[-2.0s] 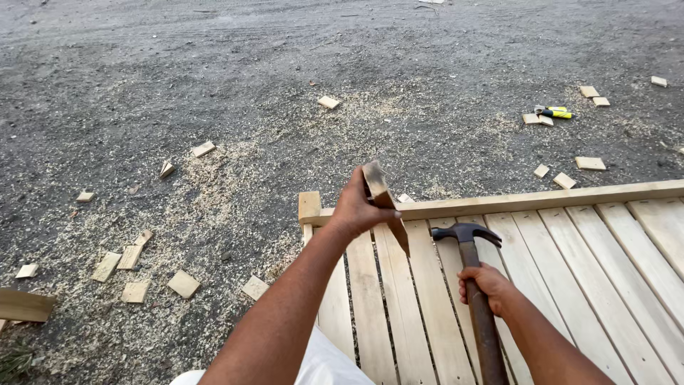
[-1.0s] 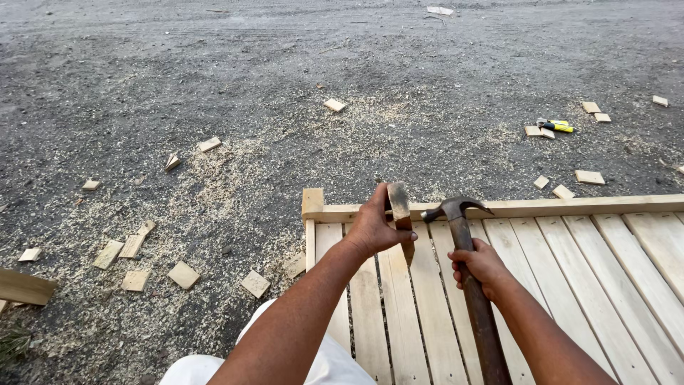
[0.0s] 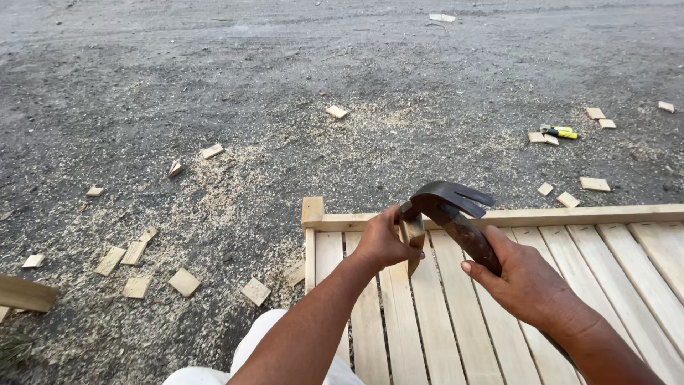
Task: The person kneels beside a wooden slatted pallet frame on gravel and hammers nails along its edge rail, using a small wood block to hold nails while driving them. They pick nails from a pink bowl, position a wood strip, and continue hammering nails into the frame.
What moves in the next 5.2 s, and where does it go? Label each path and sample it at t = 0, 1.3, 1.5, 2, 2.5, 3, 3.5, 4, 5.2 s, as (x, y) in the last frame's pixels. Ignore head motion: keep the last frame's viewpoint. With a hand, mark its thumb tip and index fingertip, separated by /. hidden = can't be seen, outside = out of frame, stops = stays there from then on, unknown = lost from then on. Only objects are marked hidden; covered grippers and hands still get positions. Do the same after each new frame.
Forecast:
claw hammer with wooden handle: (476, 244) (479, 255) (478, 258) (470, 309) (460, 326) (460, 308) (452, 295) (466, 295) (499, 267)
tapered wooden wedge: (413, 237) (418, 242) (420, 242) (430, 237) (415, 234) (400, 235) (384, 247) (409, 243) (421, 235)
left hand: (426, 259)/(413, 218) (426, 261)/(417, 222) (425, 262)/(417, 227) (433, 255)/(444, 203) (422, 239)/(412, 215) (405, 245)/(399, 228) (368, 226)/(363, 210) (411, 224)/(402, 208) (447, 257)/(422, 218)
right hand: (458, 257)/(481, 249) (461, 276)/(479, 267) (458, 272)/(478, 264) (458, 304)/(462, 313) (453, 347)/(442, 348) (448, 332)/(447, 323) (443, 334)/(455, 339) (453, 326)/(464, 327) (488, 322)/(504, 315)

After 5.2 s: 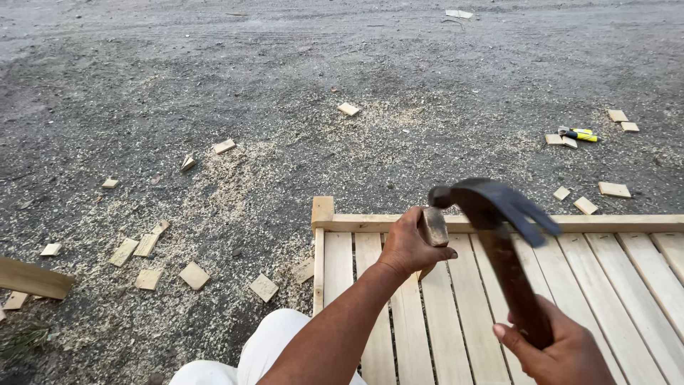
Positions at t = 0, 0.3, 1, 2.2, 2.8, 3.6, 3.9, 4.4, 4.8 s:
claw hammer with wooden handle: (511, 273) (499, 277) (500, 271) (472, 278) (465, 305) (487, 265) (456, 278) (463, 280) (480, 273)
tapered wooden wedge: (432, 237) (434, 242) (431, 240) (433, 239) (466, 233) (405, 215) stops
left hand: (458, 260)/(434, 219) (458, 261)/(435, 226) (451, 262)/(430, 222) (453, 259)/(432, 225) (490, 263)/(466, 218) (427, 215)/(405, 182) (426, 215)/(409, 184) (426, 211)/(403, 179) (424, 215)/(402, 184)
right hand: (498, 328)/(515, 322) (496, 330)/(514, 328) (483, 306)/(496, 306) (461, 307)/(471, 298) (456, 326)/(471, 330) (472, 304)/(485, 306) (450, 309)/(461, 316) (457, 306)/(472, 318) (480, 301)/(484, 315)

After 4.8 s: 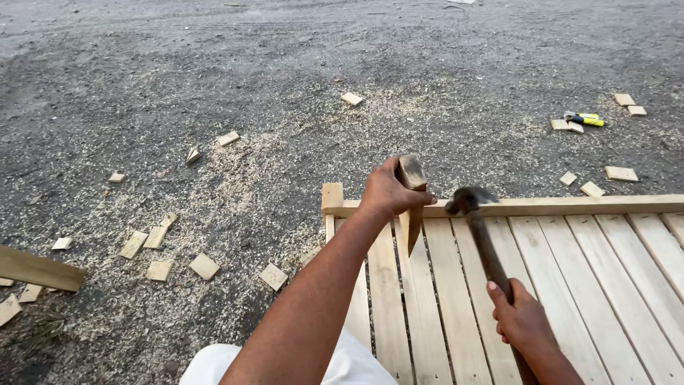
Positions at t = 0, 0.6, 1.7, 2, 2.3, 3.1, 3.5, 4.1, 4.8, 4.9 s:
claw hammer with wooden handle: (488, 259) (508, 267) (537, 264) (543, 266) (581, 240) (504, 262) (514, 257) (527, 247) (512, 259) (526, 249)
tapered wooden wedge: (411, 203) (425, 202) (466, 230) (467, 227) (463, 226) (464, 223) (463, 224) (483, 208) (397, 206) (400, 207)
left hand: (433, 201)/(410, 171) (447, 205)/(420, 171) (489, 240)/(463, 210) (487, 241)/(463, 209) (486, 241)/(457, 199) (486, 237)/(460, 204) (484, 235)/(456, 205) (507, 227)/(478, 192) (420, 203)/(400, 171) (423, 203)/(401, 172)
right hand: (488, 285)/(493, 299) (507, 279)/(504, 295) (556, 331)/(578, 328) (556, 326)/(572, 328) (562, 297)/(567, 308) (493, 294)/(506, 302) (502, 295)/(513, 303) (510, 277)/(517, 286) (502, 283)/(510, 298) (510, 284)/(518, 297)

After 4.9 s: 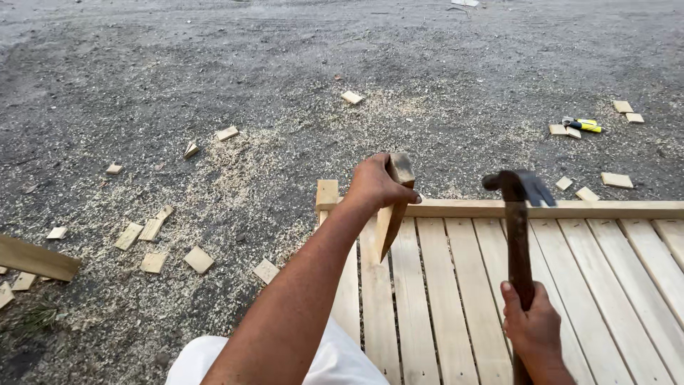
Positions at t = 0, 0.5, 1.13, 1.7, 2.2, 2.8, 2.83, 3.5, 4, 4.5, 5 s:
claw hammer with wooden handle: (519, 251) (514, 263) (513, 262) (503, 267) (494, 281) (491, 270) (487, 275) (485, 275) (431, 274) (451, 288) (456, 310)
tapered wooden wedge: (394, 205) (393, 205) (391, 204) (386, 204) (384, 202) (381, 202) (380, 202) (367, 200) (364, 202) (374, 203) (409, 253)
left hand: (417, 202)/(397, 171) (417, 202)/(395, 170) (418, 197)/(394, 171) (409, 196)/(385, 167) (407, 199)/(389, 170) (395, 184)/(380, 150) (392, 185)/(378, 153) (377, 190)/(358, 149) (373, 193)/(354, 154) (386, 194)/(368, 157) (442, 287)/(445, 251)
right hand: (502, 286)/(509, 298) (508, 281)/(512, 298) (499, 281)/(507, 299) (501, 276)/(506, 294) (487, 267)/(495, 261) (481, 256)/(495, 260) (481, 256)/(494, 261) (479, 265)/(490, 272) (428, 256)/(440, 257) (447, 273)/(456, 280) (472, 271)/(483, 271)

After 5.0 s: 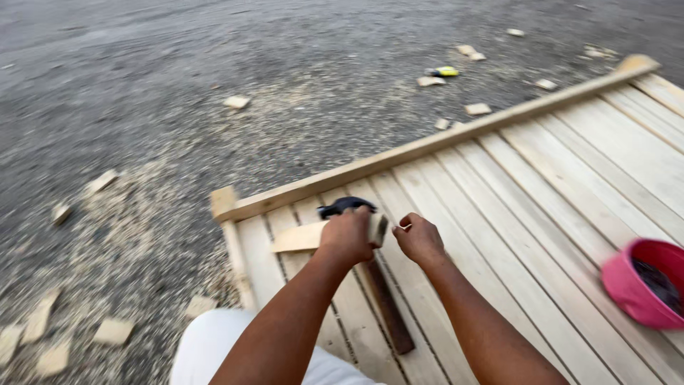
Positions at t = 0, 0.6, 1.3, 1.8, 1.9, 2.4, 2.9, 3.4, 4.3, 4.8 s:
tapered wooden wedge: (326, 234) (336, 271) (336, 271) (336, 271) (336, 271) (336, 271) (336, 271) (336, 271) (336, 271) (343, 299)
pink bowl of nails: (649, 283) (649, 283) (637, 276) (433, 206) (427, 205) (432, 210) stops
small metal nail: hidden hidden hidden hidden hidden hidden hidden hidden (344, 228) (308, 233)
left hand: (369, 253)/(362, 220) (462, 242)/(474, 193) (446, 252)/(457, 206) (389, 255)/(390, 214) (378, 254)/(376, 216) (357, 249)/(348, 224) (364, 235)/(360, 220) (377, 230)/(383, 215) (342, 232)/(341, 226) (310, 235)/(309, 234)
right hand: (393, 229)/(403, 225) (543, 236)/(566, 235) (583, 264)/(586, 260) (402, 239)/(408, 238) (391, 246)/(401, 245) (417, 227)/(417, 211) (426, 212)/(435, 219) (434, 219)/(431, 208) (344, 229)/(345, 221) (328, 304)/(332, 275)

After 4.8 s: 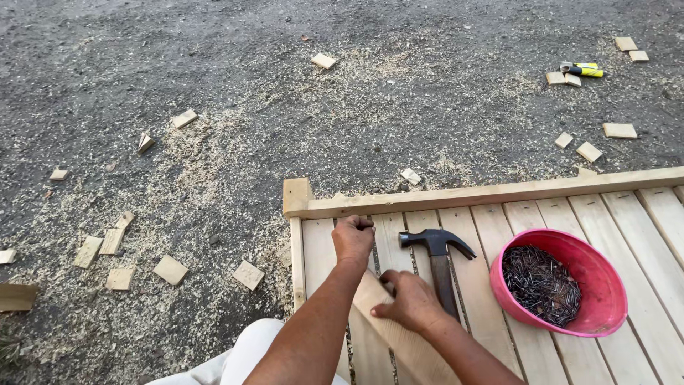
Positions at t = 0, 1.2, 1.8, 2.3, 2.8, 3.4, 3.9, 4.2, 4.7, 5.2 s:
claw hammer with wooden handle: (445, 289) (446, 294) (442, 288) (433, 261) (419, 260) (423, 262) (416, 262) (448, 272) stops
tapered wooden wedge: (401, 332) (373, 356) (373, 356) (373, 356) (373, 356) (373, 356) (373, 356) (373, 356) (371, 344) (388, 309)
left hand: (371, 228)/(370, 226) (377, 226)/(373, 226) (380, 229)/(377, 227) (382, 228)/(379, 226) (381, 232)/(381, 228) (374, 249)/(381, 242) (375, 251)/(381, 241) (408, 333)/(416, 282) (378, 358)/(416, 344) (387, 317)/(416, 301)
right hand: (374, 313)/(386, 281) (433, 291)/(455, 277) (442, 290)/(424, 290) (425, 282)/(439, 272) (416, 278)/(429, 267) (418, 271)/(431, 262) (415, 267)/(429, 259) (436, 267)/(451, 263) (432, 246)/(448, 240) (429, 239)/(445, 233)

